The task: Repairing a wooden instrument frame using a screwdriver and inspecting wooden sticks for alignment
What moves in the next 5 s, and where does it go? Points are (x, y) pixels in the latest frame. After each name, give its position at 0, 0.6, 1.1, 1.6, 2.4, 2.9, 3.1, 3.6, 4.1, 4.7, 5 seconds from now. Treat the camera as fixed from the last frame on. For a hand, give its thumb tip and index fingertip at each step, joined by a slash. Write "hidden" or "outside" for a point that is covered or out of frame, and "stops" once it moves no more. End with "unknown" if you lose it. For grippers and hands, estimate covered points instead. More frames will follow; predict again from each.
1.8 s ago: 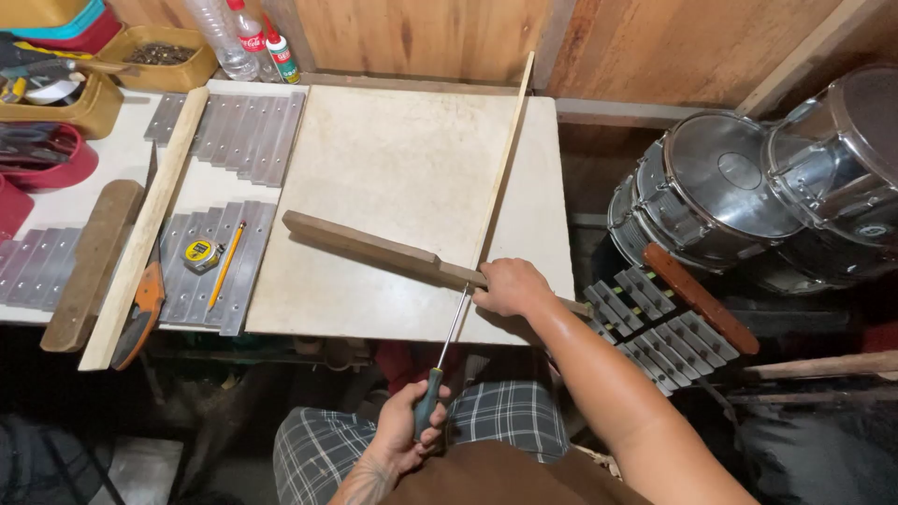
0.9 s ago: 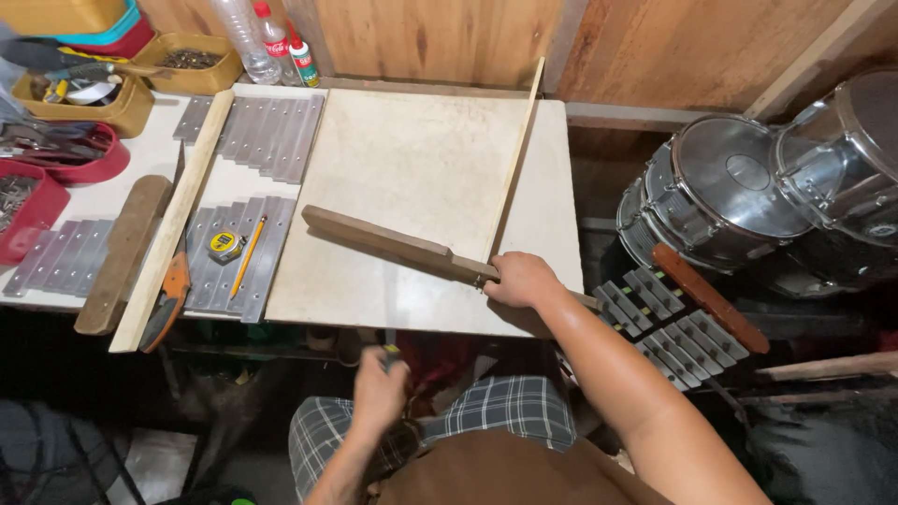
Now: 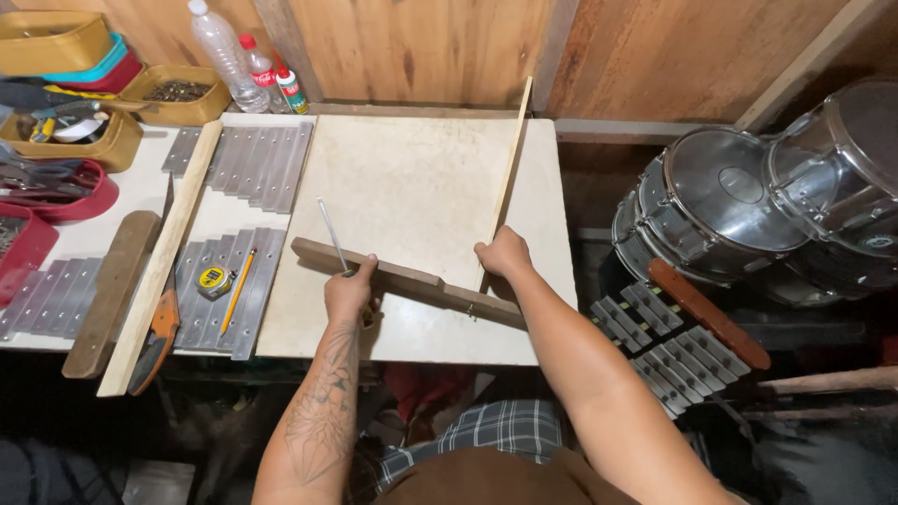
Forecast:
green and yellow screwdriver: (344, 264) (344, 284) (339, 291) (342, 295) (356, 280) (361, 269) (362, 267) (380, 353) (428, 401) (445, 390) (441, 390)
wooden frame (dark bar with thin pale stick): (441, 290) (430, 315) (443, 297) (444, 307) (444, 307) (447, 296) (447, 295) stops
left hand: (380, 258)/(366, 283) (374, 284)/(369, 303) (365, 281)/(367, 293) (373, 288)/(375, 299) (379, 276)/(381, 292) (384, 262)/(385, 279) (383, 260)/(384, 277) (391, 372)/(376, 346) (423, 440)/(421, 407) (440, 424)/(438, 395) (437, 425)/(434, 395)
right hand: (479, 249)/(496, 242) (474, 260)/(492, 260) (484, 234)/(504, 229) (481, 249)/(507, 245) (483, 261)/(498, 261) (486, 254)/(499, 253) (484, 251)/(500, 251) (498, 246)/(514, 248) (489, 313)/(503, 303) stops

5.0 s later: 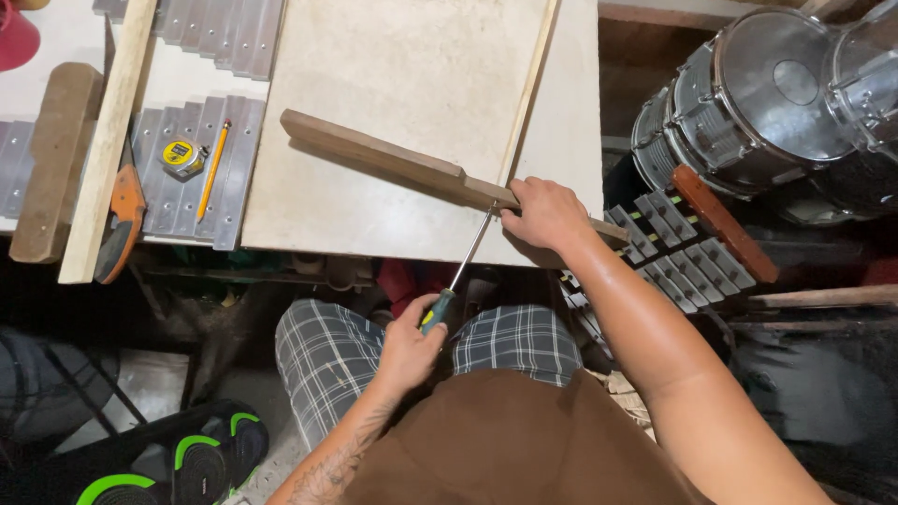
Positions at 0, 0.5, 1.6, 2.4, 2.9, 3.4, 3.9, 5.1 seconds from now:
left hand: (443, 326)/(440, 297) (424, 313)/(423, 286) (459, 325)/(455, 310) (452, 325)/(435, 312) (438, 313)/(457, 328) (433, 302)/(441, 306) (444, 314)/(434, 304) (446, 315)/(425, 303)

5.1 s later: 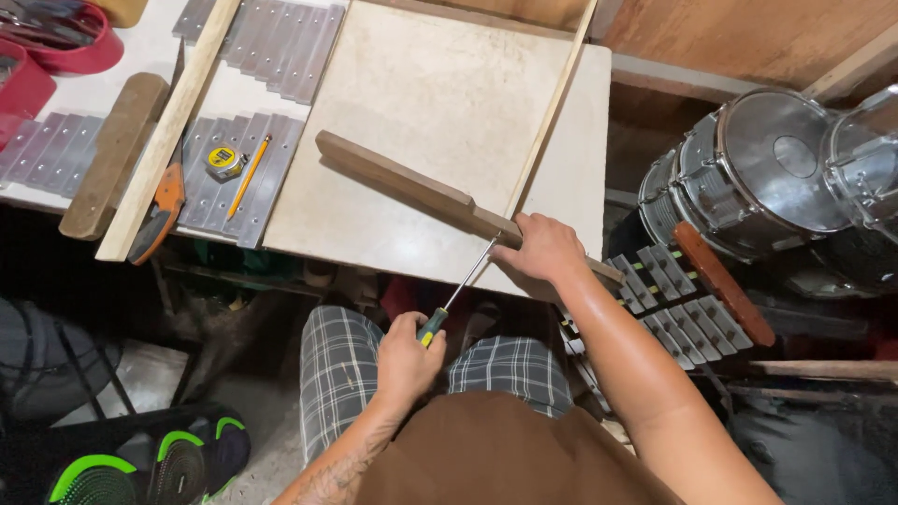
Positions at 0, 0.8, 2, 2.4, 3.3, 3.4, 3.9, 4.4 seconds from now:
green and yellow screwdriver: (442, 310) (449, 310) (457, 314) (457, 313) (448, 306) (450, 306) (460, 312) (461, 310)
left hand: (442, 335)/(424, 321) (449, 328)/(443, 329) (435, 336)/(453, 354) (435, 334)/(453, 352) (443, 334)/(429, 317) (445, 334)/(432, 316) (432, 337)/(469, 352) (460, 350)/(441, 334)
right hand: (496, 251)/(522, 239) (497, 248)/(521, 237) (495, 244)/(520, 236) (492, 243)/(520, 237) (514, 238)/(515, 213) (515, 246)/(514, 258) (477, 251)/(479, 265) (486, 243)/(478, 255)

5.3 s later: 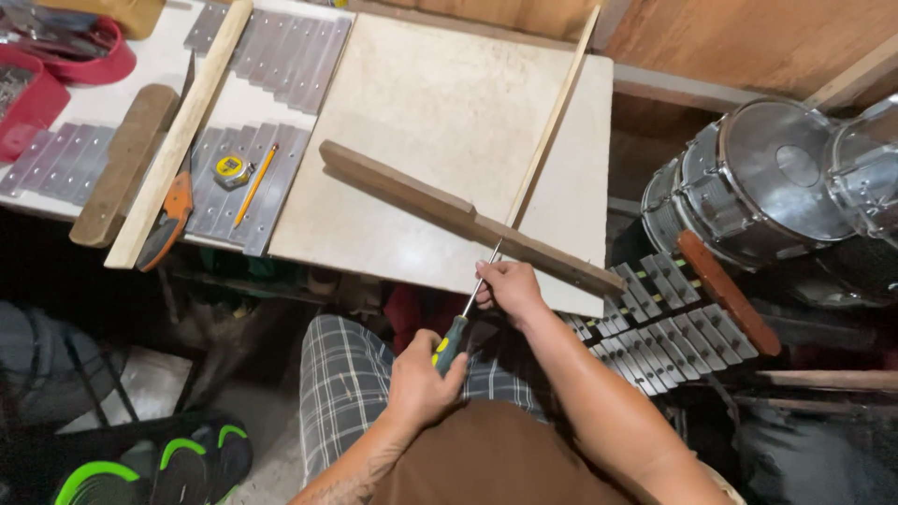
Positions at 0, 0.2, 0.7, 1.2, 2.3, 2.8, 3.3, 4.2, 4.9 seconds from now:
left hand: (463, 356)/(441, 349) (418, 342)/(455, 364) (441, 369)/(419, 370) (432, 348)/(444, 369) (449, 362)/(429, 357) (447, 364)/(429, 372) (438, 348)/(431, 370) (453, 342)/(444, 338) (433, 334)/(457, 351)
right hand: (477, 262)/(477, 279) (475, 260)/(475, 277) (480, 260)/(476, 272) (481, 256)/(476, 269) (487, 247)/(481, 258) (474, 261)/(476, 279) (472, 259)/(476, 276) (484, 256)/(482, 268) (517, 247)/(519, 225)

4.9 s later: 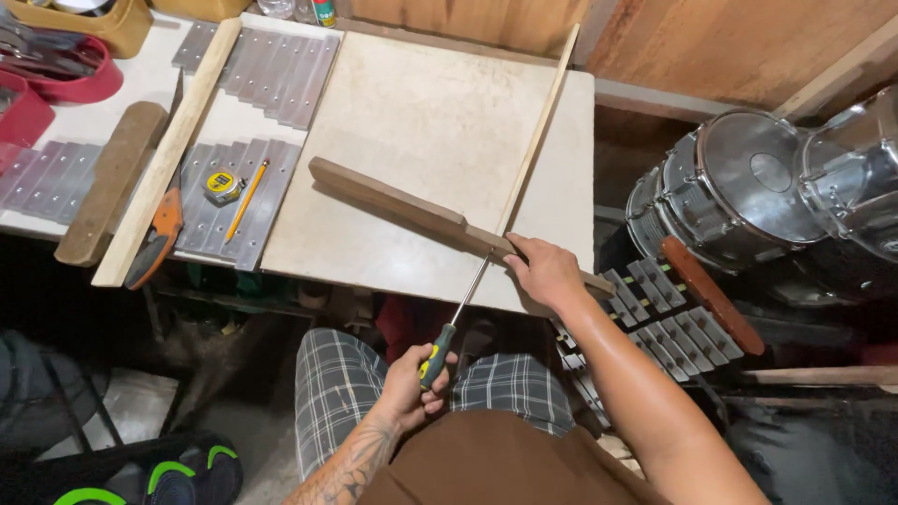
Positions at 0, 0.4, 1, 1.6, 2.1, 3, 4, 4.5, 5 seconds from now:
green and yellow screwdriver: (450, 325) (446, 323) (446, 325) (433, 319) (441, 324) (428, 320) (440, 322) (442, 323) (437, 316)
left hand: (428, 344)/(452, 360) (438, 351)/(439, 359) (420, 348)/(451, 356) (425, 344)/(413, 327) (425, 339)/(443, 356) (426, 343)/(416, 327) (440, 341)/(439, 342) (421, 335)/(449, 345) (413, 344)/(442, 353)
right hand: (509, 256)/(509, 234) (501, 251)/(503, 233) (500, 251)/(502, 233) (498, 255)/(501, 236) (498, 251)/(499, 233) (499, 254)/(499, 235) (466, 267)/(470, 266) (470, 261)/(473, 267) (494, 260)/(497, 263)

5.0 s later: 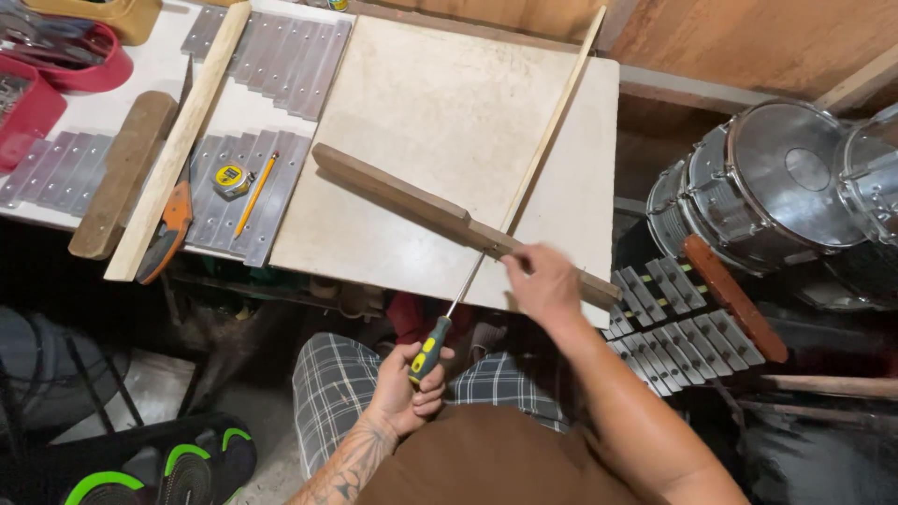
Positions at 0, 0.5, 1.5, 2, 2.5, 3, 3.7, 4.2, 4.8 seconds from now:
left hand: (421, 345)/(451, 355) (427, 346)/(447, 365) (428, 339)/(452, 360) (447, 358)/(438, 335) (436, 341)/(458, 353) (448, 351)/(438, 370) (427, 344)/(447, 328) (444, 347)/(430, 324) (426, 345)/(442, 345)
right hand: (506, 261)/(509, 264) (488, 261)/(507, 237) (484, 259)/(513, 255) (480, 258)/(510, 256) (497, 249)/(509, 244) (497, 249)/(513, 251) (494, 248)/(509, 249) (493, 248)/(507, 246) (468, 286)/(468, 279)

